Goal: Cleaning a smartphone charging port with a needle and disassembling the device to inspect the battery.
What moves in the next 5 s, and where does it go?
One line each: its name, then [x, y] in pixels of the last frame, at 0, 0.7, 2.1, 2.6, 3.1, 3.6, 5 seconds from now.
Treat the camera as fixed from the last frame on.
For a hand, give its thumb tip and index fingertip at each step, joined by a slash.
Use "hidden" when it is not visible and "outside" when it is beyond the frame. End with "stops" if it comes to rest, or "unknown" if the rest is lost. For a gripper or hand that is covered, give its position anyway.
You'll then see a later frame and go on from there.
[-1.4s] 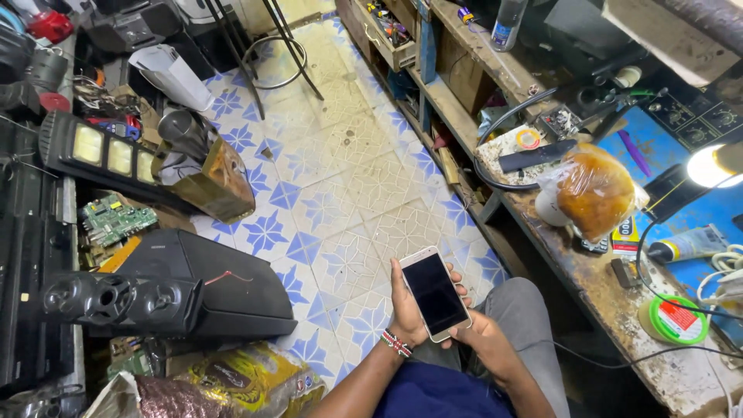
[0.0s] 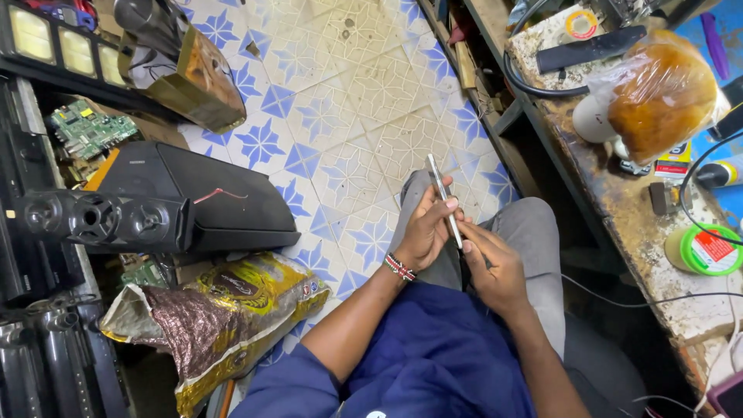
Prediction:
white smartphone: [445, 202] [454, 206] [453, 216] [466, 225] [475, 228] [473, 231] [460, 223]
gold phone back cover: hidden hidden [512, 198] [640, 214] [725, 195] stops
black phone battery: hidden hidden [456, 229] [465, 239] [472, 242] [469, 246] [468, 232]
left hand: [455, 203]/[452, 181] [474, 219]/[455, 199] [464, 214]/[476, 196] [465, 213]/[496, 206] [459, 202]/[509, 207] [447, 196]/[510, 211] [440, 192]/[490, 203]
right hand: [465, 240]/[456, 221] [477, 240]/[472, 224] [522, 245]/[506, 224] [609, 258]/[614, 234] [656, 229]/[688, 212] [523, 243]/[526, 231] [487, 251]/[487, 240]

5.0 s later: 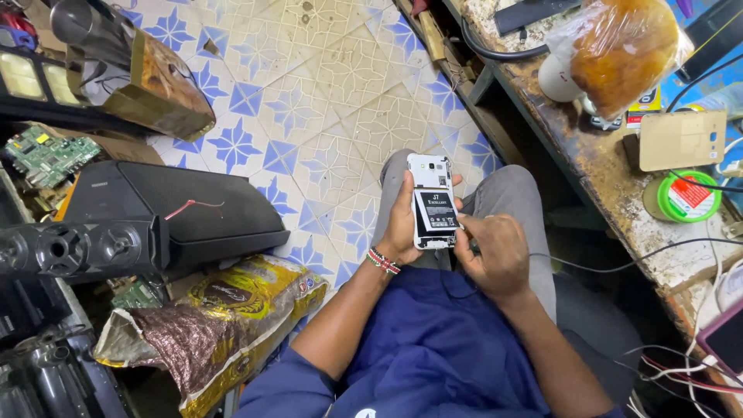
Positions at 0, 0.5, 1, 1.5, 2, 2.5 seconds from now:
white smartphone: [432, 202] [436, 203] [439, 205] [442, 207] [446, 209] [451, 218]
black phone battery: [439, 211] [435, 219] [437, 222] [440, 224] [452, 220] [528, 228]
left hand: [407, 174]/[460, 178] [405, 177]/[471, 176] [408, 179]/[475, 180] [416, 179]/[480, 183] [421, 180]/[481, 189] [428, 183]/[493, 200]
right hand: [460, 227]/[459, 217] [444, 243]/[451, 228] [446, 245]/[453, 228] [451, 247]/[460, 221] [467, 243]/[470, 230] [570, 232]/[543, 227]

